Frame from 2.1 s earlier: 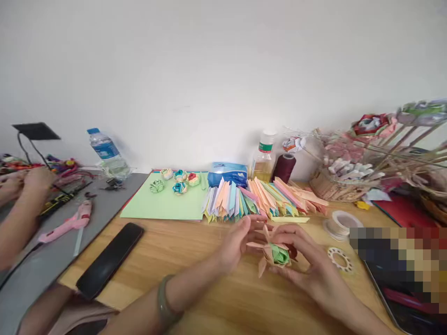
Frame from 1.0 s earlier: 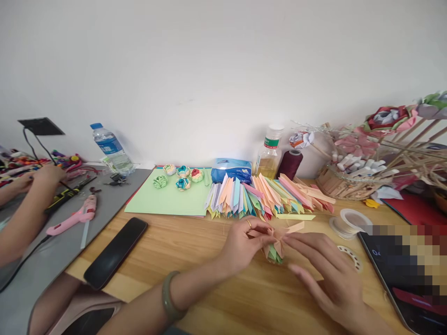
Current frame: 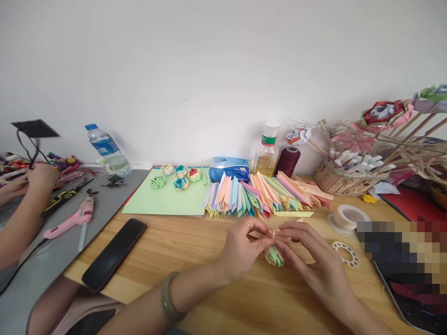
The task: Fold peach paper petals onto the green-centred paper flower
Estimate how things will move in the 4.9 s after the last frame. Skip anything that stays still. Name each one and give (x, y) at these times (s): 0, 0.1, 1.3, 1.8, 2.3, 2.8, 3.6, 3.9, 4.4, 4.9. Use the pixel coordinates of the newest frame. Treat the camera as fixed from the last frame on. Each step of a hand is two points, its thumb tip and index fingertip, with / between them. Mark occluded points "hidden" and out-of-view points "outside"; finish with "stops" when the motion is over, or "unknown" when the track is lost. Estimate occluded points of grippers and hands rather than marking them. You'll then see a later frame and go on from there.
peach paper flower with green centre: (275, 252) (275, 253) (279, 266) (282, 278) (282, 273) (280, 266) (275, 264) (275, 263) (280, 263) (288, 262)
left hand: (275, 240)/(268, 235) (275, 240)/(268, 236) (282, 252)/(271, 249) (290, 266)/(275, 256) (287, 260)/(270, 248) (284, 254)/(271, 243) (281, 251)/(268, 242) (281, 248)/(267, 242) (279, 248)/(268, 247) (279, 245)/(279, 234)
right hand: (280, 245)/(275, 237) (281, 245)/(275, 237) (281, 246)/(288, 253) (281, 256)/(290, 259) (278, 254)/(284, 253) (276, 247)/(281, 250) (270, 244)/(273, 248) (272, 245)/(278, 251) (277, 244)/(278, 249) (290, 244)/(283, 246)

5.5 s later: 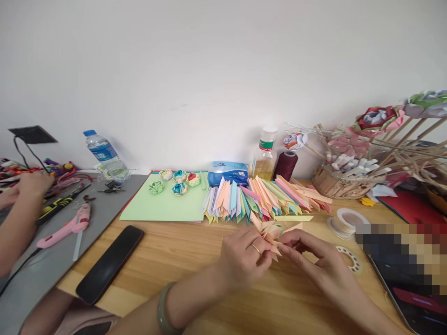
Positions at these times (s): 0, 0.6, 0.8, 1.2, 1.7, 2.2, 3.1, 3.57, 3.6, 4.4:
peach paper flower with green centre: (270, 235) (272, 235) (273, 235) (275, 239) (281, 247) (274, 265) (271, 267) (275, 278) (274, 278) (277, 266)
left hand: (265, 248)/(270, 252) (268, 245)/(273, 248) (271, 248)/(275, 249) (271, 248)/(271, 249) (270, 241)/(269, 242) (275, 242)/(269, 244) (276, 248)/(266, 247) (279, 255)/(278, 253) (279, 256)/(278, 252) (278, 253)/(277, 240)
right hand: (280, 248)/(278, 249) (280, 240)/(283, 248) (281, 240)/(284, 248) (284, 238)/(285, 248) (294, 232)/(293, 238) (286, 258)/(269, 250) (287, 265)/(272, 262) (276, 254)/(267, 246) (275, 254)/(266, 248) (282, 246)/(276, 240)

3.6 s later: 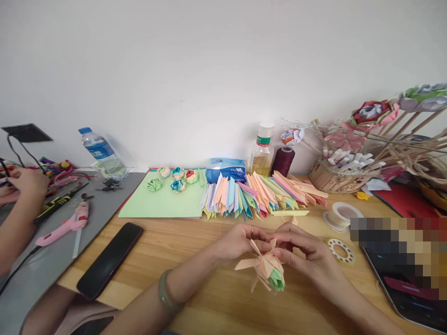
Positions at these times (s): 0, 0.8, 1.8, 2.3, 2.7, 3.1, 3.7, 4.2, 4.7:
peach paper flower with green centre: (270, 270) (272, 258) (268, 253) (270, 253) (270, 254) (270, 254) (271, 258) (274, 261) (276, 271)
left hand: (275, 248)/(274, 245) (274, 245)/(273, 234) (270, 237)/(267, 230) (269, 240)/(271, 234) (268, 242)/(270, 233) (268, 242)/(268, 235) (272, 245)/(270, 240) (273, 249)/(271, 247) (276, 249)/(266, 243)
right hand: (271, 246)/(263, 241) (277, 239)/(272, 234) (279, 238)/(282, 240) (278, 247)/(270, 233) (278, 247)/(271, 238) (275, 245)/(271, 237) (274, 246)/(278, 251) (277, 249)/(278, 252) (275, 245)/(274, 252)

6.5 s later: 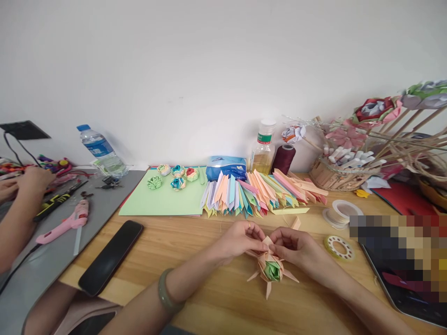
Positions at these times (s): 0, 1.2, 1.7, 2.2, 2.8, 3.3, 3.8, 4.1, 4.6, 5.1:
peach paper flower with green centre: (271, 266) (275, 262) (277, 256) (268, 226) (267, 225) (270, 227) (272, 227) (271, 227) (271, 228) (271, 245)
left hand: (276, 250)/(264, 243) (272, 244)/(266, 243) (272, 236)/(272, 232) (260, 234)/(267, 235) (264, 236)/(268, 241) (263, 233)/(262, 239) (260, 229)/(256, 234) (260, 227)/(254, 231) (259, 218)/(248, 221) (270, 229)/(268, 229)
right hand: (268, 247)/(269, 249) (272, 242)/(268, 245) (280, 241)/(277, 246) (271, 239)/(273, 248) (274, 232)/(276, 238) (276, 230)/(281, 246) (280, 228)/(283, 243) (280, 229)/(285, 245) (299, 219)/(295, 224) (279, 232)/(273, 228)

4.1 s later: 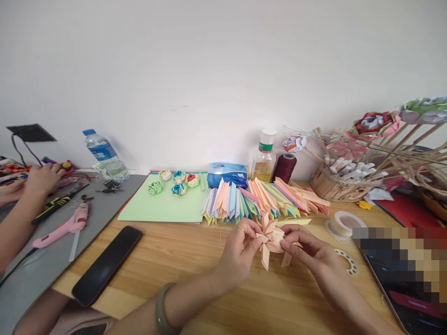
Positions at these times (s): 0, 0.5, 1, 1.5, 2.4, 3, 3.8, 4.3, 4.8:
peach paper flower with green centre: (272, 237) (272, 238) (272, 257) (275, 268) (273, 259) (276, 265) (275, 266) (275, 268) (277, 271)
left hand: (261, 237)/(254, 241) (259, 228)/(248, 231) (271, 240)/(268, 239) (276, 251)/(272, 245) (277, 257)/(277, 248) (277, 257)/(274, 252) (277, 257)/(272, 247) (278, 259)/(268, 255) (282, 263)/(269, 259)
right hand: (281, 240)/(286, 257) (300, 231)/(296, 236) (280, 243)/(274, 239) (276, 248)/(268, 241) (284, 256)/(279, 255) (283, 257)/(286, 263) (279, 251)/(283, 260) (281, 256)/(285, 262) (282, 261)/(285, 266)

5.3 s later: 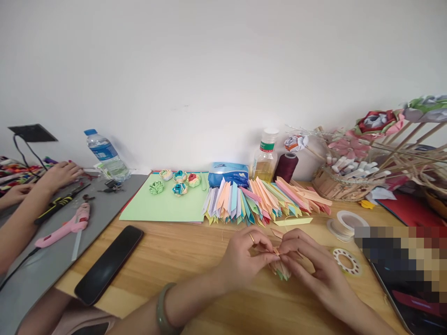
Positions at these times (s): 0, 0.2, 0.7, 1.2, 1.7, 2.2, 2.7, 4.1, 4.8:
peach paper flower with green centre: (281, 266) (284, 276) (278, 276) (276, 276) (277, 272) (283, 278) (274, 243) (280, 246) (264, 265)
left hand: (281, 258)/(273, 255) (285, 262)/(274, 252) (283, 259)/(272, 251) (276, 256)/(270, 249) (269, 250)/(269, 254) (279, 251)/(272, 248) (273, 253)/(275, 254) (271, 254)/(273, 258) (272, 240)/(265, 241)
right hand: (283, 255)/(279, 258) (281, 253)/(278, 258) (275, 249)/(279, 257) (271, 253)/(275, 257) (279, 253)/(277, 256) (286, 259)/(277, 256) (281, 249)/(282, 254) (289, 239)/(285, 248) (290, 245)/(275, 239)

